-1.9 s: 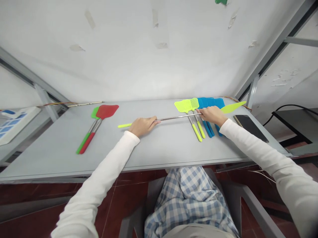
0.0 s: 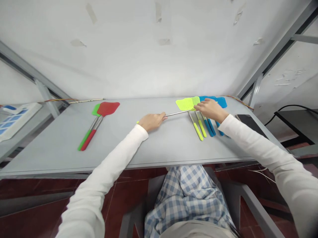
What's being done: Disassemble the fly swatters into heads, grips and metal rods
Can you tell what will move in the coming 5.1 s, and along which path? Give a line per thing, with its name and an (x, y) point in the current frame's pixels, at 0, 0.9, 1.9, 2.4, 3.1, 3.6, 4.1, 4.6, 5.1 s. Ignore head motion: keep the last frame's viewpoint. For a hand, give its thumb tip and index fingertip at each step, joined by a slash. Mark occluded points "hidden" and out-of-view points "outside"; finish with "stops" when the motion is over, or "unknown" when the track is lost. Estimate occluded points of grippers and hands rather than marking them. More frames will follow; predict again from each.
neon yellow fly swatter: (179, 113) (182, 116) (178, 114) (189, 115) (186, 115) (188, 115) (184, 113) (188, 118) (174, 115)
left hand: (164, 119)/(160, 119) (177, 121)/(176, 123) (163, 122)/(162, 122) (174, 122)/(171, 121) (168, 123)/(163, 123) (159, 125)/(158, 126) (146, 126)/(144, 126) (179, 122)/(174, 121) (165, 120)/(161, 120)
right hand: (202, 108)/(199, 110) (189, 115)/(184, 113) (199, 108)/(200, 109) (188, 112)/(191, 114) (188, 111)/(195, 115) (198, 109)/(202, 112) (214, 103)/(218, 106) (184, 114)/(189, 117) (196, 99)/(197, 97)

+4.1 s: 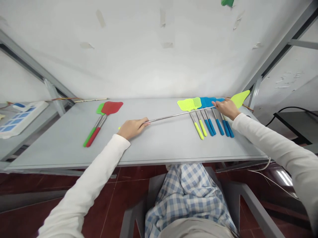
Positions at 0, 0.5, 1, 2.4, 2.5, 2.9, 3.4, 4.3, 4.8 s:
neon yellow fly swatter: (185, 113) (190, 117) (176, 114) (185, 114) (185, 114) (186, 115) (188, 114) stops
left hand: (148, 124)/(146, 125) (180, 121)/(175, 120) (167, 119)/(163, 119) (186, 117)/(184, 114) (186, 118)/(184, 113) (189, 119)/(189, 116) (190, 120)/(193, 118) (191, 119)/(193, 119) (140, 105)/(133, 99)
right hand: (214, 103)/(218, 106) (185, 114)/(190, 116) (197, 99)/(198, 97) (196, 110)/(196, 109) (193, 111)/(196, 111) (192, 111)/(196, 117) (197, 112)/(195, 109) (197, 111)/(197, 110) (194, 114)/(191, 110)

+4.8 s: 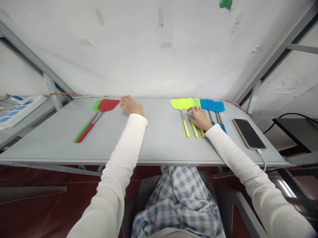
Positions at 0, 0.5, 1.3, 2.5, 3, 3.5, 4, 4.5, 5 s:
red fly swatter: (97, 117) (112, 115) (180, 116) (179, 117) (180, 112) (191, 115) (189, 111) (184, 111) (196, 114)
left hand: (136, 103)/(129, 98) (120, 109)/(117, 106) (179, 116)/(180, 114) (177, 119)/(174, 119) (174, 115)/(173, 115) (177, 118)/(175, 117) (169, 113)/(166, 115) (158, 113)/(156, 114) (169, 116)/(168, 116)
right hand: (190, 115)/(188, 111) (183, 120)/(185, 119) (182, 115)/(179, 107) (181, 118)/(179, 116) (189, 110)/(186, 110) (182, 115)/(186, 116) (191, 107)/(196, 112) (197, 107)/(201, 111) (186, 112)/(191, 116)

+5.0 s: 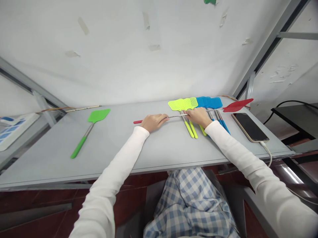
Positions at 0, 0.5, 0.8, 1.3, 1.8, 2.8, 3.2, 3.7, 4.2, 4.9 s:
red fly swatter: (194, 114) (192, 110) (200, 109) (188, 108) (184, 110) (195, 116) (177, 110) (175, 112) (178, 114) (170, 114)
left hand: (167, 119)/(166, 118) (162, 116)/(159, 117) (160, 119)/(158, 120) (145, 115)/(141, 117) (149, 114)/(145, 119) (171, 120)/(167, 122) (156, 112)/(153, 117) (154, 114)/(151, 117) (161, 115)/(158, 118) (160, 114)/(157, 119)
right hand: (184, 112)/(189, 116) (188, 108)/(193, 111) (195, 108)/(199, 111) (208, 102)/(211, 104) (198, 104)/(204, 110) unknown

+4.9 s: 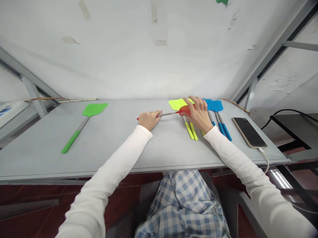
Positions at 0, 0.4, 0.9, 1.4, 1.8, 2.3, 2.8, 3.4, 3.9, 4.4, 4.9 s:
red fly swatter: (171, 114) (171, 112) (178, 115) (176, 115) (177, 113) (184, 115) (188, 117) (180, 108) (180, 108) (176, 110) (182, 112)
left hand: (161, 113)/(157, 117) (160, 114)/(156, 117) (173, 118)/(173, 116) (174, 119)/(173, 116) (167, 115)/(168, 113) (167, 117)/(168, 115) (172, 120)/(171, 118) (141, 109)/(141, 110) (144, 110)/(138, 112) (140, 110)/(135, 112) (159, 113)/(154, 115)
right hand: (183, 112)/(183, 101) (188, 109)/(189, 99) (180, 117)/(178, 116) (180, 118)/(177, 116) (186, 111)/(185, 111) (181, 115)/(183, 115) (177, 117)/(183, 116) (198, 102)/(203, 104) (202, 103)/(205, 107) (201, 104)/(204, 111) (187, 108)/(191, 115)

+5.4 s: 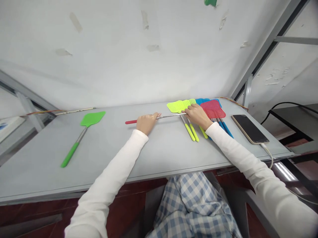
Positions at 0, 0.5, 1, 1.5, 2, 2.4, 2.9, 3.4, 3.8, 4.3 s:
red fly swatter: (176, 115) (167, 113) (164, 114) (163, 116) (168, 117) (172, 116) (173, 120) (176, 121) (168, 118) (177, 119)
left hand: (160, 116)/(155, 120) (151, 112)/(147, 119) (149, 112)/(145, 120) (145, 113)/(143, 120) (154, 115)/(150, 119) (158, 116)/(154, 120) (167, 120)/(163, 122) (175, 123)/(171, 126) (169, 121)/(168, 121) (179, 120)/(177, 116)
right hand: (183, 113)/(187, 114) (189, 113)/(190, 104) (190, 112)/(190, 105) (196, 101)/(204, 95) (196, 100)/(199, 103) (200, 96)/(203, 100) (195, 96)/(196, 102) (198, 91)/(193, 95) (184, 118)/(186, 114) (190, 114)/(189, 111)

